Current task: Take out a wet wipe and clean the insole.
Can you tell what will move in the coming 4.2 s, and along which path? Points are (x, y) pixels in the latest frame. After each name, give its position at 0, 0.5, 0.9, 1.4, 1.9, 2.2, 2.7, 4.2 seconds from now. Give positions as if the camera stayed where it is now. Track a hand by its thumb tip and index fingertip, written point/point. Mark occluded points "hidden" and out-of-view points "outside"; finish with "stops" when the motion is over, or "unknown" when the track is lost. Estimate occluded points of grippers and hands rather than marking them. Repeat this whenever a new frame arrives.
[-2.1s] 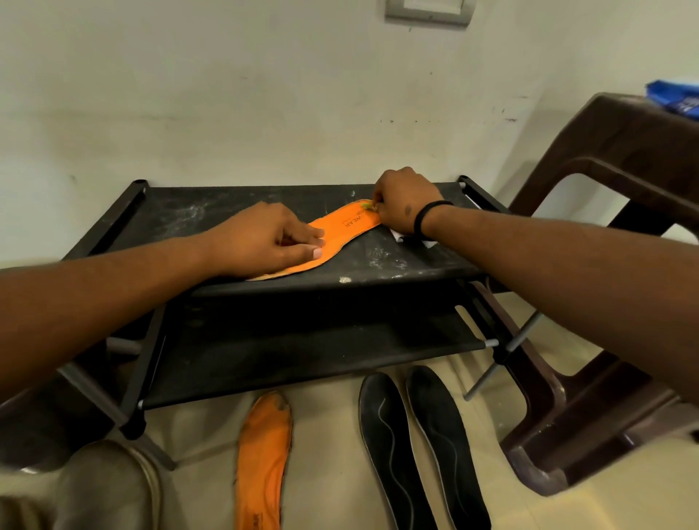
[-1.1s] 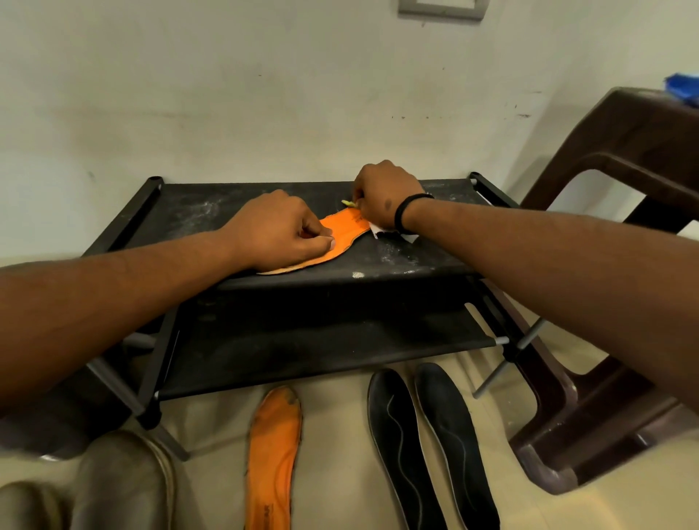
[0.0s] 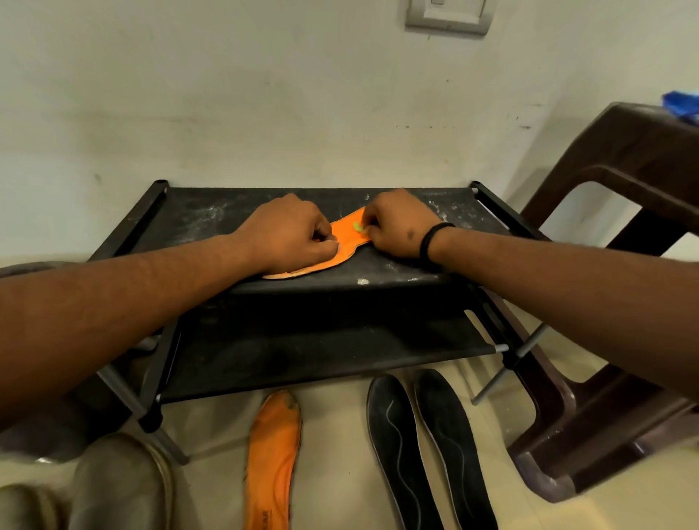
white wet wipe: (359, 227) (373, 203) (382, 245) (334, 220) (394, 251) (387, 250) (375, 239) (340, 249)
right hand: (371, 228)/(366, 232) (378, 205)/(381, 207) (361, 212)/(359, 213) (347, 221)/(342, 224) (361, 221)/(360, 221) (359, 221)/(355, 221) (360, 207)/(358, 204) (351, 245)/(342, 250)

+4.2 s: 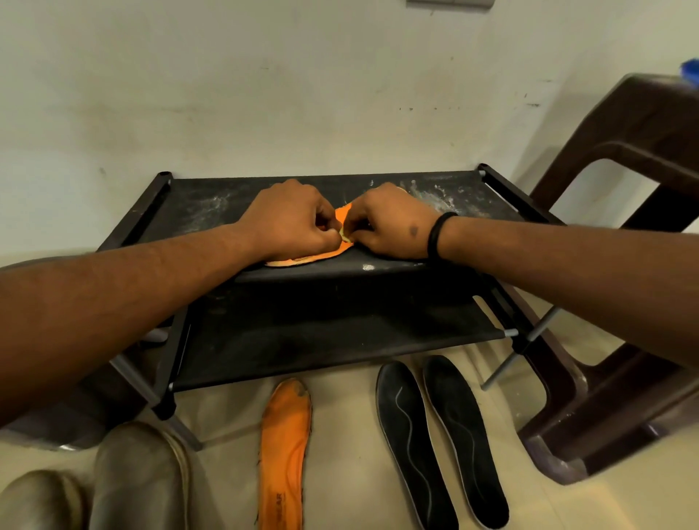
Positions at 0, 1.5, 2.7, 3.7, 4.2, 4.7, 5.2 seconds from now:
orange insole: (342, 220) (346, 225) (337, 244) (337, 245) (354, 229) (318, 176) (329, 195)
white wet wipe: (345, 236) (367, 225) (391, 248) (391, 250) (410, 232) (409, 187) (396, 245)
left hand: (336, 229)/(339, 235) (332, 222)/(343, 225) (334, 227)/(342, 228) (334, 226)/(342, 225) (367, 216)/(355, 197) (334, 111)/(320, 131) (315, 194)/(312, 202)
right hand: (356, 232)/(347, 237) (378, 214)/(370, 219) (351, 237)/(347, 220) (353, 242)/(350, 224) (386, 208)/(385, 206) (374, 146)/(373, 141) (355, 222)/(343, 187)

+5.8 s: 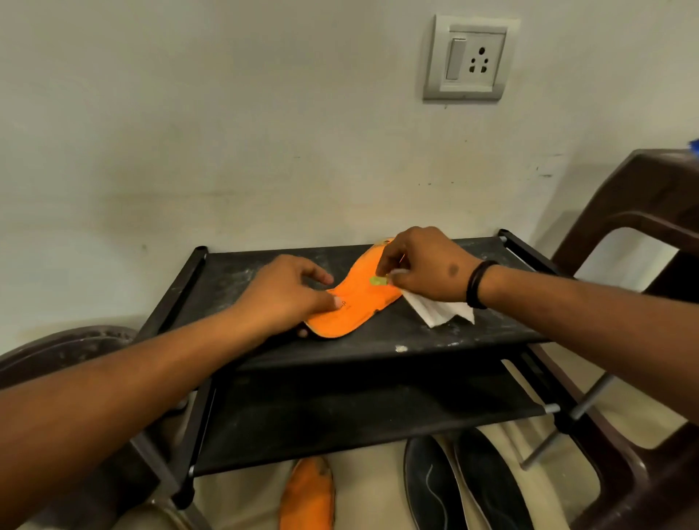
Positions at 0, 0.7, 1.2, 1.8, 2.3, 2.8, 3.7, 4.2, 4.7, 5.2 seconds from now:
orange insole: (356, 293) (356, 293) (354, 294) (348, 297) (351, 298) (349, 299) (353, 297) (354, 297) (345, 303) (347, 301)
white wet wipe: (433, 309) (438, 326) (368, 301) (425, 320) (419, 305) (414, 308) (438, 311) (442, 307) (350, 298) (359, 301)
left hand: (337, 299)/(330, 276) (359, 320)/(356, 305) (358, 320)/(356, 307) (358, 322)/(342, 313) (362, 323)/(342, 320) (357, 319)/(338, 320) stops
right hand: (392, 273)/(378, 274) (391, 292)/(395, 297) (377, 294)/(371, 297) (371, 290)/(370, 296) (369, 275)/(370, 278) (360, 277)/(359, 277) (385, 280)/(387, 283) (388, 274)/(393, 271) (363, 288)/(358, 289) (366, 296)/(365, 300)

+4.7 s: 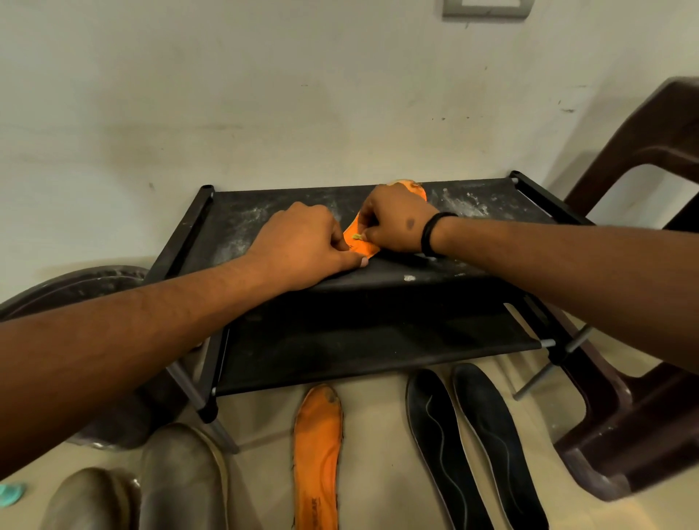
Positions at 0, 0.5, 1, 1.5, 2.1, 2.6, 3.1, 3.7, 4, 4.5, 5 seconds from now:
orange insole: (355, 238) (357, 237) (365, 234) (372, 229) (373, 231) (369, 232) (370, 230) (370, 230) (365, 230) (367, 236) (360, 240)
white wet wipe: (359, 237) (369, 240) (462, 249) (437, 233) (453, 246) (378, 227) (385, 222) (385, 220) (365, 234) (367, 231) (368, 242)
left hand: (368, 256)/(349, 255) (366, 254)/(347, 254) (368, 255)/(347, 254) (376, 245)/(359, 228) (376, 251)/(362, 237) (374, 252)/(361, 239) (373, 253)/(360, 238) (375, 253)/(361, 240) (373, 253)/(359, 246) stops
right hand: (372, 226)/(367, 228) (376, 234)/(374, 238) (410, 223)/(401, 220) (405, 206)/(394, 206) (407, 222)/(402, 226) (392, 228)/(394, 236) (395, 219)/(388, 220) (394, 215)/(387, 216) (383, 231)/(375, 239) (381, 228)/(376, 235) (374, 239)/(371, 248)

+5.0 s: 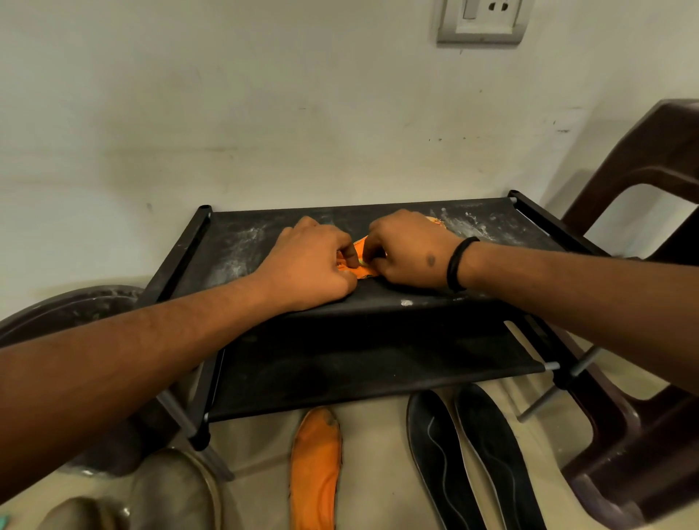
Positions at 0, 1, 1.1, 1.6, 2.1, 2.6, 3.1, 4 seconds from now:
white wet wipe: (366, 262) (362, 258) (361, 263) (417, 273) (367, 264) (365, 265) (437, 281) (375, 274)
left hand: (354, 277)/(356, 269) (360, 276)/(355, 276) (354, 274)/(352, 281) (350, 275)/(341, 277) (360, 274)/(361, 273) (359, 269)/(359, 275) (369, 273)/(363, 276) (368, 274)/(361, 276)
right hand: (372, 259)/(369, 268) (375, 254)/(365, 258) (366, 259)/(358, 263) (376, 248)/(368, 253) (375, 255)/(366, 259) (383, 259)/(374, 262) (392, 257)/(384, 260) (395, 267)/(386, 271)

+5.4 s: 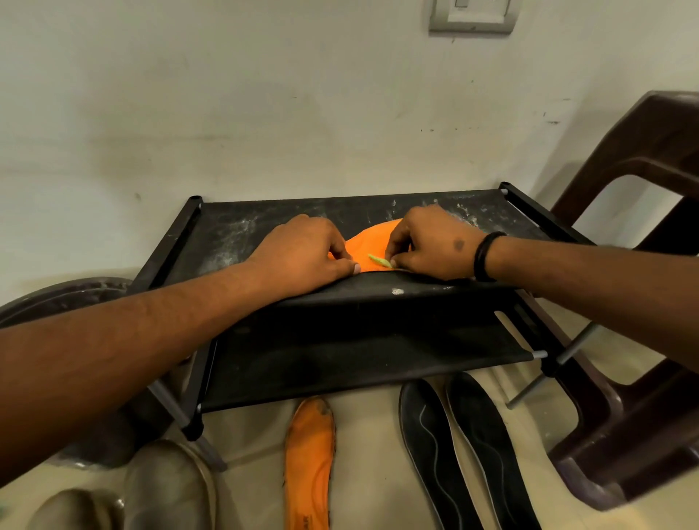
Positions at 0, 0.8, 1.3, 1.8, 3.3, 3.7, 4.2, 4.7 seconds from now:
white wet wipe: (382, 261) (367, 264) (364, 254) (369, 241) (356, 257) (369, 257) (379, 262) (422, 266)
right hand: (400, 253)/(392, 256) (386, 255)/(377, 257) (379, 250)/(370, 252) (383, 234)/(375, 237) (370, 253)/(363, 258) (383, 252)/(376, 258) (394, 257)/(387, 259) (403, 250)/(397, 252)

